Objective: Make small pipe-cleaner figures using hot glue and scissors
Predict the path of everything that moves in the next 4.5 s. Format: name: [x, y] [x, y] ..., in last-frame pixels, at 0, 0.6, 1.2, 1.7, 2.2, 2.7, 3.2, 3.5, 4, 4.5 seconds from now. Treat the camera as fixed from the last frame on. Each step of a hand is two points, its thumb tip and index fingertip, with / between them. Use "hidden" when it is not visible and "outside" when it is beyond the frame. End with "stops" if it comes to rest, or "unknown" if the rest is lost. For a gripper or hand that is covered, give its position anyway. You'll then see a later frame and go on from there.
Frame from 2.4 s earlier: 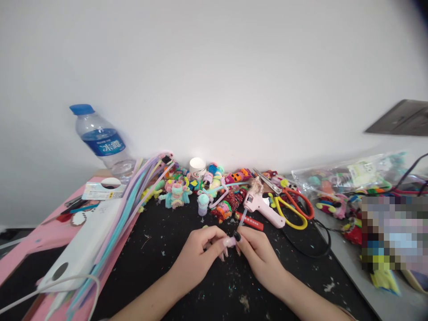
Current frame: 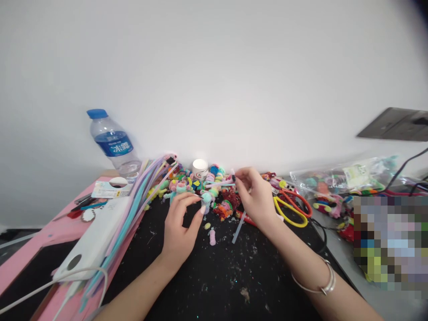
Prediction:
small folded pink pipe-cleaner piece: [213, 237] [226, 238] [232, 258] [213, 238] [212, 236] [213, 236] [211, 235] [217, 236] [221, 230] [222, 229]
short pale pink pipe cleaner: [233, 176] [240, 223] [243, 233] [242, 226] [240, 223] [240, 223] [241, 221] [241, 221] [239, 222] [237, 228]
left hand: [200, 210]/[201, 202] [227, 234]/[232, 236] [236, 253]/[239, 253] [216, 222]/[217, 223] [219, 240]/[218, 231] [219, 236]/[217, 229] [215, 236]/[215, 233] [216, 232]/[221, 230] [222, 231]/[220, 225] [221, 229]/[222, 227]
right hand: [236, 181]/[233, 179] [240, 224]/[236, 220] [240, 230]/[243, 241] [252, 219]/[255, 236] [244, 220]/[247, 224] [241, 221]/[248, 224] [242, 219]/[249, 221] [243, 220]/[247, 220] [242, 223]/[239, 223] [237, 230]/[233, 231]

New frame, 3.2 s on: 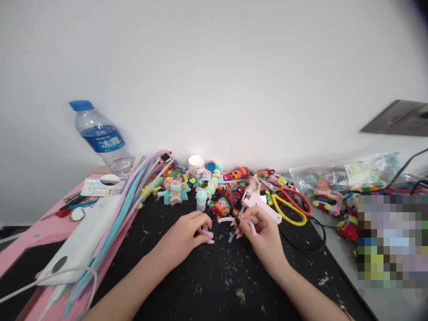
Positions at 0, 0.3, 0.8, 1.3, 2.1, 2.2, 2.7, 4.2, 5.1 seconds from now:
small folded pink pipe-cleaner piece: [207, 234] [213, 235] [217, 229] [218, 228] [217, 229] [216, 229] [203, 248] [212, 231] [216, 228]
short pale pink pipe cleaner: [237, 220] [238, 220] [236, 221] [233, 227] [230, 230] [229, 230] [227, 232] [231, 226] [227, 236]
left hand: [210, 235]/[211, 232] [211, 232]/[217, 229] [218, 230]/[215, 224] [217, 229]/[218, 226] [214, 225]/[216, 220] [213, 225]/[216, 222] [213, 221]/[213, 228] [214, 232]/[216, 232] [219, 231]/[218, 220]
right hand: [239, 218]/[246, 220] [239, 219]/[244, 219] [238, 222]/[236, 222] [233, 229]/[229, 230] [231, 232]/[227, 234] [231, 230]/[228, 235] [233, 230]/[234, 241] [237, 224]/[238, 236] [231, 233]/[231, 244]

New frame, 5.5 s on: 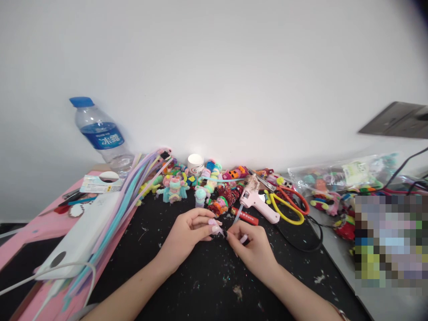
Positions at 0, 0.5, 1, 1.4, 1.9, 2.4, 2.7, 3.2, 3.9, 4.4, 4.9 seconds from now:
small folded pink pipe-cleaner piece: [215, 225] [213, 223] [213, 222] [212, 221] [212, 223] [208, 220] [212, 227] [222, 252] [212, 225] [217, 233] [217, 233]
short pale pink pipe cleaner: [225, 235] [224, 236] [224, 236] [224, 240] [223, 241] [223, 243] [228, 239] [230, 245] [245, 227] [234, 237] [232, 238]
left hand: [218, 227]/[215, 218] [220, 227]/[218, 225] [221, 227]/[222, 221] [220, 225]/[220, 218] [221, 227]/[218, 214] [217, 222]/[217, 207] [221, 231]/[222, 213] [230, 264]/[233, 220] [219, 231]/[216, 212] [225, 248]/[218, 258] [222, 244]/[216, 258]
right hand: [228, 232]/[230, 243] [227, 233]/[230, 245] [227, 234]/[230, 246] [223, 239]/[223, 246] [222, 240]/[223, 248] [223, 244]/[228, 253] [228, 233]/[237, 242] [224, 238]/[235, 245] [237, 222]/[239, 241] [228, 231]/[230, 249] [226, 234]/[228, 252]

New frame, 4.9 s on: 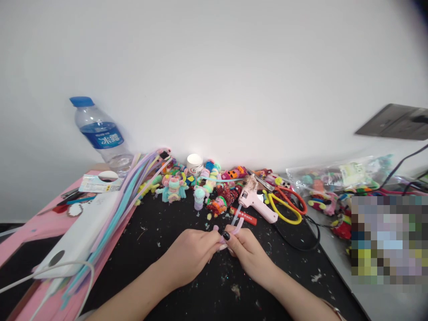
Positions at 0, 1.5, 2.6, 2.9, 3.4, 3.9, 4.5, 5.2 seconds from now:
short pale pink pipe cleaner: [231, 237] [224, 227] [218, 220] [218, 218] [214, 212] [212, 211] [212, 210] [207, 209]
pink hot glue gun: [253, 199] [253, 199] [253, 199] [253, 199] [251, 197] [257, 194] [252, 213] [244, 216]
left hand: [220, 243]/[214, 257] [217, 230]/[220, 229] [209, 213]/[213, 219] [208, 214]/[211, 219] [200, 209]/[204, 215] [199, 207]/[203, 213] [197, 208]/[202, 214] [200, 211]/[205, 219]
right hand: [224, 233]/[226, 251] [235, 224]/[237, 240] [231, 228]/[230, 241] [232, 226]/[230, 235] [254, 208]/[257, 190] [256, 203]/[258, 192] [238, 220]/[233, 208] [233, 224]/[233, 228]

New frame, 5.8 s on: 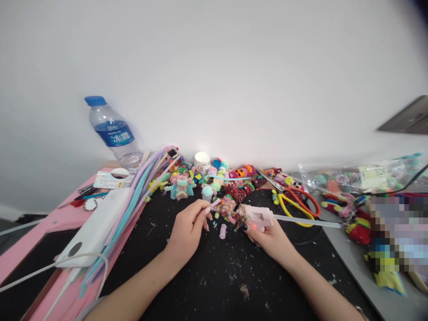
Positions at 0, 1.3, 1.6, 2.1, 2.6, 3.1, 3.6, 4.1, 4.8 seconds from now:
short pale pink pipe cleaner: [215, 207] [213, 206] [213, 206] [211, 200] [219, 204] [236, 225] [237, 229] [237, 231] [237, 240]
pink hot glue gun: [254, 216] [254, 215] [253, 216] [268, 207] [255, 199] stops
left hand: [208, 209]/[213, 217] [204, 207]/[210, 214] [204, 206]/[209, 213] [199, 200]/[203, 204] [203, 202]/[207, 208] [224, 221]/[227, 232] [227, 228]/[230, 237] [226, 229]/[228, 241] [229, 240]/[230, 254]
right hand: [243, 224]/[240, 224] [244, 223]/[240, 223] [244, 224]/[237, 217] [258, 212]/[255, 208] [261, 208]/[263, 189] [246, 225]/[246, 237] [246, 219]/[250, 235] [243, 221]/[243, 233] [237, 228]/[240, 247]

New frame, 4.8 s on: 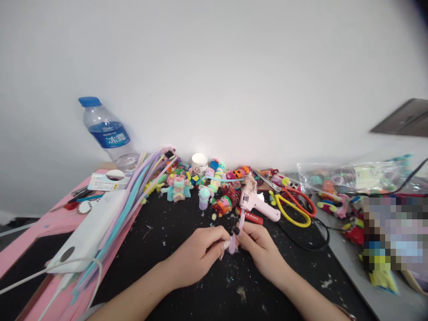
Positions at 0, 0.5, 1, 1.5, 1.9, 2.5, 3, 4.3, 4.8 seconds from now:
short pale pink pipe cleaner: [234, 242] [234, 243] [233, 243] [233, 244] [233, 245] [233, 245] [233, 245] [232, 233] [232, 231]
left hand: [226, 242]/[227, 256] [227, 244]/[230, 257] [226, 245]/[230, 259] [226, 245]/[229, 258] [227, 246]/[230, 259] [227, 246]/[230, 260] [229, 246]/[230, 260] [225, 240]/[227, 240] [221, 235]/[223, 239]

